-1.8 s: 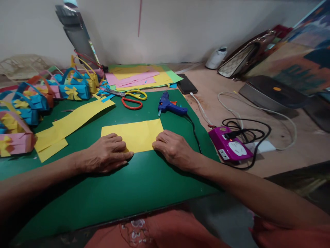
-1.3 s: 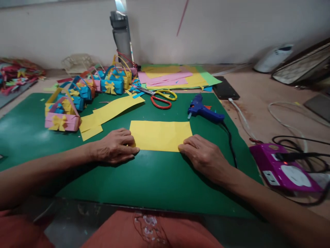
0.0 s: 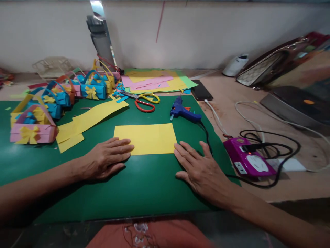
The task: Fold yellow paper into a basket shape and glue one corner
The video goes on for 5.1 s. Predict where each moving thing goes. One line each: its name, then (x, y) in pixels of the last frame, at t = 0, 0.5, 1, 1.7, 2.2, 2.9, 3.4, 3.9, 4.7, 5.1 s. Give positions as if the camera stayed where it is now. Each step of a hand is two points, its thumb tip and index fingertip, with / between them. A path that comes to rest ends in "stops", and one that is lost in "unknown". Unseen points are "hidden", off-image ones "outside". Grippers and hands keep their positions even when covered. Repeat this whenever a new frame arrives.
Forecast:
left hand: (123, 164)/(132, 156) (131, 156)/(132, 147) (149, 159)/(146, 153) (150, 157)/(146, 152) (144, 155)/(144, 155) (144, 154)/(144, 152) (145, 153)/(141, 158) stops
right hand: (174, 169)/(172, 152) (177, 154)/(174, 150) (171, 154)/(171, 157) (170, 155)/(170, 155) (171, 148)/(168, 150) (173, 147)/(170, 151) (163, 152)/(165, 158) (163, 152)/(165, 158) (162, 150)/(169, 157) (168, 148)/(172, 155)

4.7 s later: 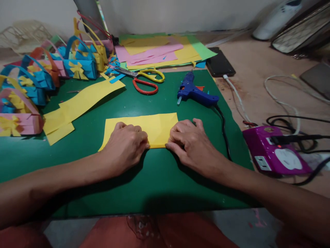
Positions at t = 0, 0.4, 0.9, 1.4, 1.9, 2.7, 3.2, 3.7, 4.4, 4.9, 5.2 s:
left hand: (147, 141)/(141, 147) (147, 142)/(142, 147) (146, 139)/(142, 148) (147, 140)/(142, 148) (147, 140)/(142, 147) (146, 140)/(140, 146) (146, 141)/(140, 147) (152, 143)/(144, 147) (122, 143)/(118, 150) (122, 142)/(117, 149) (122, 142)/(119, 146)
right hand: (167, 141)/(175, 149) (173, 138)/(179, 147) (177, 137)/(181, 145) (180, 136)/(183, 145) (179, 138)/(183, 144) (171, 151)/(156, 145) (205, 148)/(188, 142) (167, 144)/(167, 146) (162, 139)/(168, 146) (162, 139)/(167, 146) (162, 138)/(163, 142)

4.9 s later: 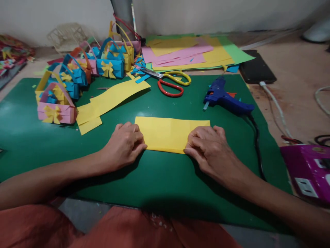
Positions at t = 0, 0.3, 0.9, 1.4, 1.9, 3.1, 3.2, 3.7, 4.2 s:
folded yellow paper sheet: (172, 136) (172, 135) (172, 135) (171, 136) (170, 136) (176, 140) stops
left hand: (145, 143)/(139, 148) (145, 142)/(141, 145) (144, 143)/(144, 141) (144, 144)/(143, 142) (143, 143)/(142, 144) (139, 145)/(135, 149) (139, 145)/(134, 149) (137, 144)/(133, 149) (131, 144)/(131, 147)
right hand: (186, 145)/(190, 153) (187, 144)/(186, 148) (182, 154)/(160, 149) (177, 151)/(153, 148) (230, 159)/(197, 152) (169, 148)/(173, 154) stops

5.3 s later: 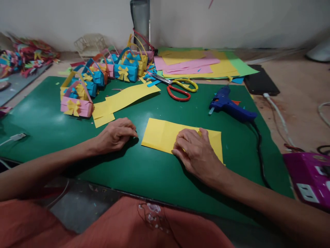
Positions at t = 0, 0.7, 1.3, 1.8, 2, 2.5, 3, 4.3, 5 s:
left hand: (132, 132)/(138, 139) (156, 148)/(165, 152) (155, 150)/(171, 153) (154, 150)/(171, 154) (154, 150)/(170, 154) (157, 151)/(169, 153) (158, 150)/(169, 153) (158, 151)/(168, 153) (153, 133)/(156, 137)
right hand: (176, 146)/(178, 151) (212, 135)/(209, 139) (191, 160)/(196, 168) (181, 157)/(194, 163) (184, 158)/(195, 164) (207, 165)/(223, 176) (225, 169)/(247, 186) (226, 165)/(251, 184) (181, 148)/(183, 151)

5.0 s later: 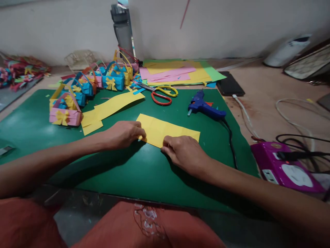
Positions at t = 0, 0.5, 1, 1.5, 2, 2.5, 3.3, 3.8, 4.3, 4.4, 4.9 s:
folded yellow paper sheet: (166, 134) (167, 134) (168, 134) (167, 134) (167, 134) (166, 134) (165, 134) (162, 132) (159, 127) stops
left hand: (139, 135)/(142, 139) (156, 144)/(144, 148) (152, 145)/(139, 145) (133, 135)/(120, 136) (152, 142)/(140, 143) (150, 142)/(136, 141) (143, 128)/(136, 132) (153, 147)/(156, 146) (148, 137)/(149, 138) (148, 137)/(148, 137) (159, 159)/(162, 148)
right hand: (164, 147)/(167, 149) (163, 149)/(167, 151) (163, 148)/(168, 152) (164, 148)/(168, 151) (164, 148)/(167, 151) (164, 148)/(168, 152) (167, 145)/(170, 150) (185, 150)/(193, 156) (185, 154)/(184, 154) (187, 153)/(182, 150) (174, 153)/(172, 153)

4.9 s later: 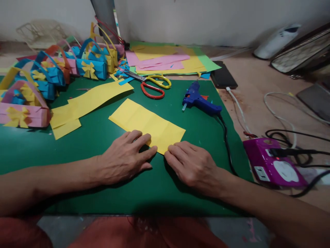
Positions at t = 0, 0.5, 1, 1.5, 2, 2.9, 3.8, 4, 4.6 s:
left hand: (151, 163)/(155, 148) (150, 161)/(152, 150) (149, 163)/(156, 152) (149, 162)/(153, 153) (149, 166)/(157, 150) (150, 168)/(156, 150) (152, 167)/(154, 152) (152, 173)/(158, 148) (154, 178)/(160, 149)
right hand: (169, 156)/(166, 155) (166, 148)/(160, 152) (164, 144)/(168, 152) (162, 138)/(167, 145) (162, 138)/(166, 145) (166, 135)/(169, 142) (165, 134)/(171, 140) (165, 134)/(171, 140) (173, 152)/(165, 146)

